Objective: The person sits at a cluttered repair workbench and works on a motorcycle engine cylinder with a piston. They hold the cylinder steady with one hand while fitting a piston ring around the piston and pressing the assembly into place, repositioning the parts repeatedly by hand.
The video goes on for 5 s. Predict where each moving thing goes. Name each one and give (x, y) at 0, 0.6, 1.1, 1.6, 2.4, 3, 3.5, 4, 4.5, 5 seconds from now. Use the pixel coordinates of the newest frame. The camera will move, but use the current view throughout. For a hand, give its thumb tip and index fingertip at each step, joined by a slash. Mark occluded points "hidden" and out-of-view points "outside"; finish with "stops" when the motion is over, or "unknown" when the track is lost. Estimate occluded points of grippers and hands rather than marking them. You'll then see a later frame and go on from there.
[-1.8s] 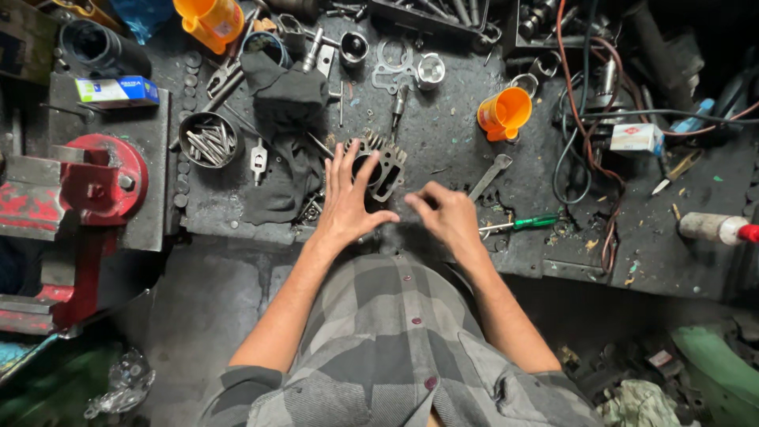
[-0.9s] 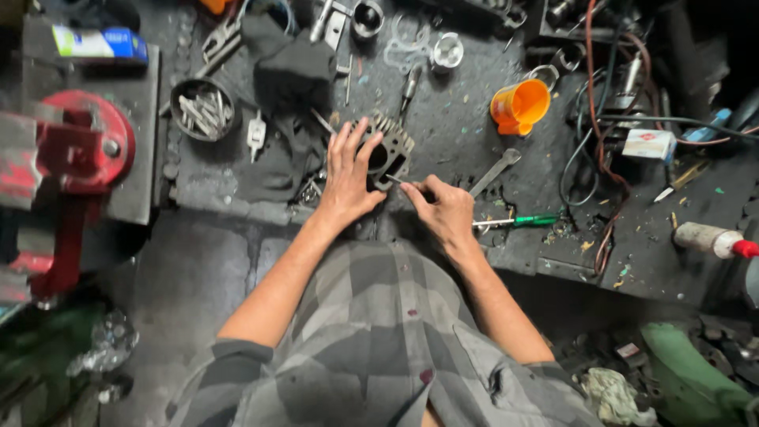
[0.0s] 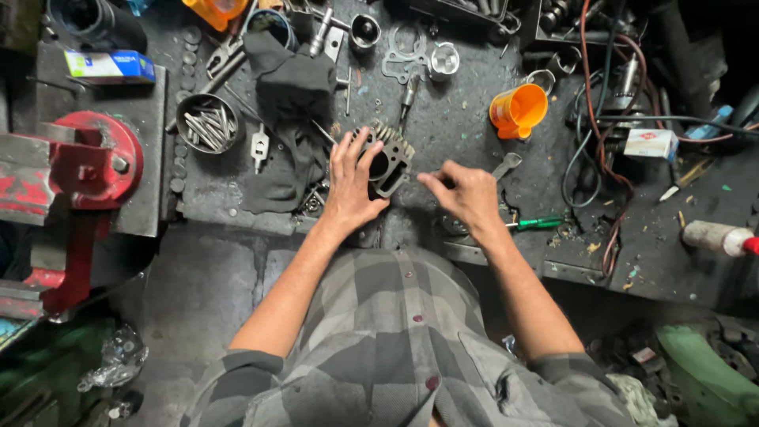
finned metal engine cylinder: (386, 160) (386, 159) (386, 161) (386, 162) (385, 142) (393, 145) (401, 139) hidden hidden hidden
thin metal scraper blade: (414, 177) (409, 174) (411, 174) hidden hidden (394, 178) (404, 165) (412, 159) hidden hidden
right hand: (421, 180)/(443, 183) (418, 178)/(440, 180) (417, 180)/(438, 186) (419, 177)/(444, 182) (450, 183)/(453, 183) (398, 186)/(400, 188) (401, 172)/(399, 176) (407, 161)/(399, 164) (396, 162)/(401, 172) (390, 164)/(391, 171)

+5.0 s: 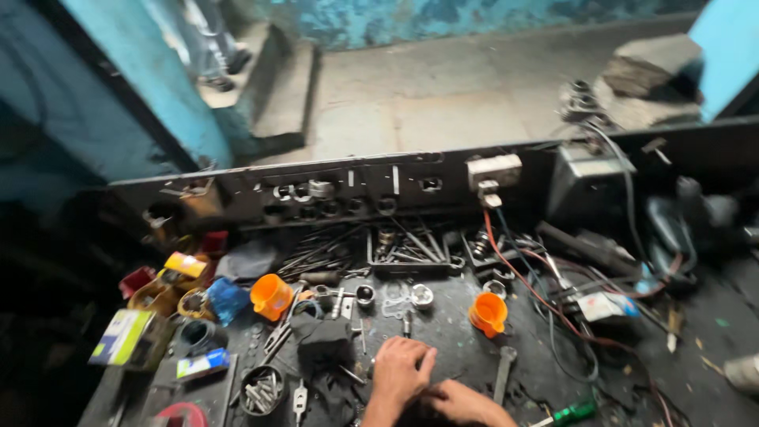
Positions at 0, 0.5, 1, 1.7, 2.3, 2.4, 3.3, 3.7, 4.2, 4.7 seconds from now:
right hand: (413, 392)/(417, 400) (406, 379)/(404, 388) (425, 416)/(426, 420) (417, 399)/(422, 403) (424, 400)/(432, 405) (426, 396)/(431, 400) (420, 393)/(423, 402) (416, 393)/(427, 408) (404, 380)/(410, 385) (400, 371)/(402, 377)

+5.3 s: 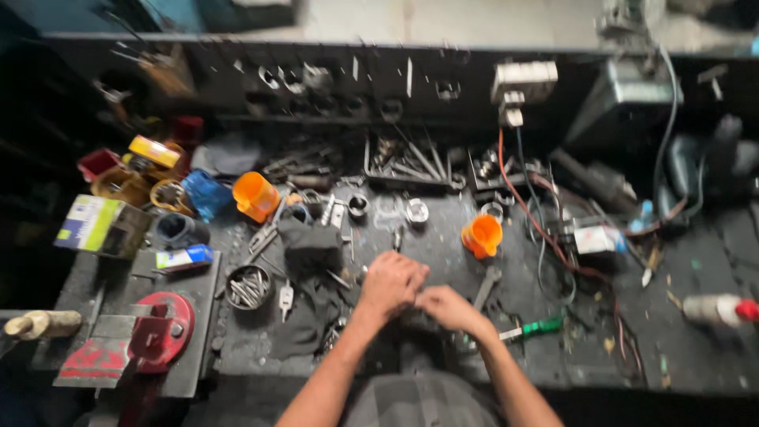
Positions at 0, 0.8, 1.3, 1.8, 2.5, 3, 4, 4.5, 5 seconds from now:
thin metal scraper blade: hidden hidden hidden (405, 317) (419, 310) (408, 321) (414, 323) (415, 322) (423, 320)
left hand: (428, 270)/(417, 275) (398, 290)/(417, 263) (390, 292)/(386, 264) (397, 259)/(397, 252) (408, 260)/(404, 256) (431, 266)/(428, 261) (430, 263)/(428, 260) (429, 261)/(427, 257) (410, 300)/(403, 265)
right hand: (405, 300)/(401, 304) (460, 289)/(454, 303) (446, 312)/(442, 306) (413, 323)/(419, 315) (424, 311)/(429, 307) (427, 318)/(432, 314) (425, 324)/(430, 321) (428, 316)/(432, 313) (461, 295)/(464, 296)

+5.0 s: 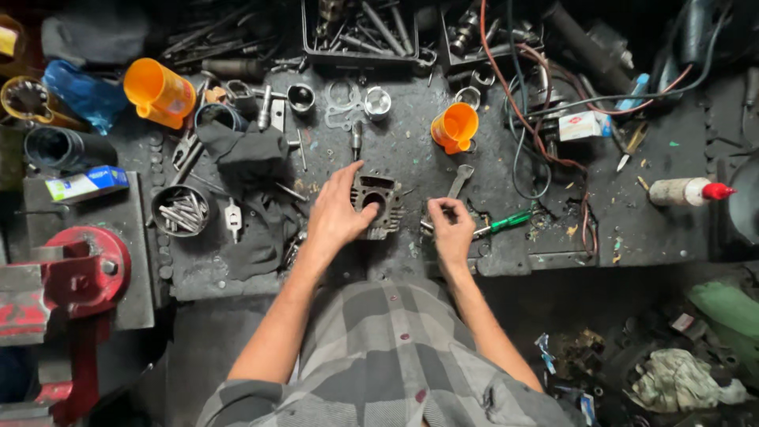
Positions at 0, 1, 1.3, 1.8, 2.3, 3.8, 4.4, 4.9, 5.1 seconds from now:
thin metal scraper blade: (387, 224) (403, 218) (396, 220) (390, 231) (395, 233) hidden hidden (394, 224) (391, 223)
left hand: (373, 204)/(363, 165) (360, 196)/(368, 161) (360, 198)/(357, 158) (358, 200)/(374, 163) (359, 203)/(377, 164) stops
right hand: (428, 194)/(431, 194) (410, 224)/(417, 220) (403, 227)/(410, 222) (397, 238)/(403, 233) (404, 240)/(410, 235) (408, 232)/(413, 227) (402, 234)/(407, 227) (396, 227)/(400, 219) (398, 225)/(402, 216)

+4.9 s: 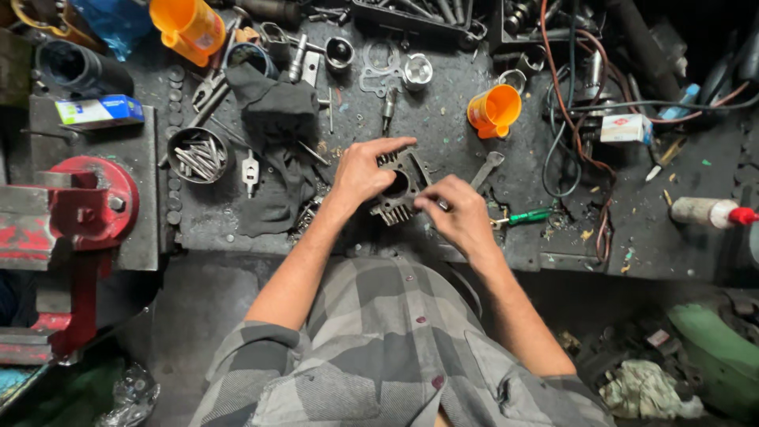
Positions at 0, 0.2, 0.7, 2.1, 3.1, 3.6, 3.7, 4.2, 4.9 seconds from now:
thin metal scraper blade: (415, 200) (412, 200) (418, 199) (414, 189) (407, 214) (404, 225) (404, 224) (403, 221) (400, 208)
left hand: (388, 173)/(411, 137) (388, 174)/(411, 137) (384, 184)/(387, 159) (383, 173)/(379, 132) (381, 178)/(385, 144) (383, 176)/(387, 142) (383, 176)/(387, 144) (382, 177)/(387, 145) (380, 170)/(385, 138)
right hand: (416, 205)/(422, 197) (419, 202)/(424, 194) (422, 200)/(428, 191) (416, 196)/(424, 188) (422, 219)/(428, 214) (422, 221)/(426, 216) (428, 213)/(434, 210) (415, 223)/(422, 219) (415, 207)/(421, 202)

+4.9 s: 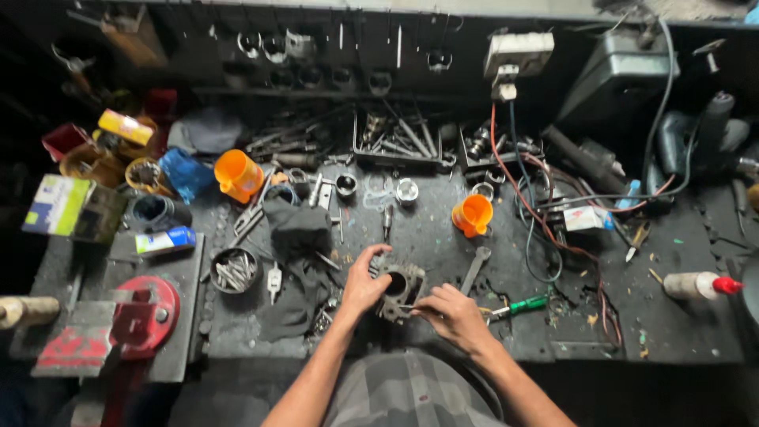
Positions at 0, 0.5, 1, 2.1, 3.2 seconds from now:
thin metal scraper blade: (407, 307) (404, 308) (418, 283) (409, 299) (415, 290)
left hand: (386, 275)/(388, 247) (387, 277)/(388, 248) (388, 280)/(392, 249) (384, 279)/(379, 242) (394, 295)/(361, 261)

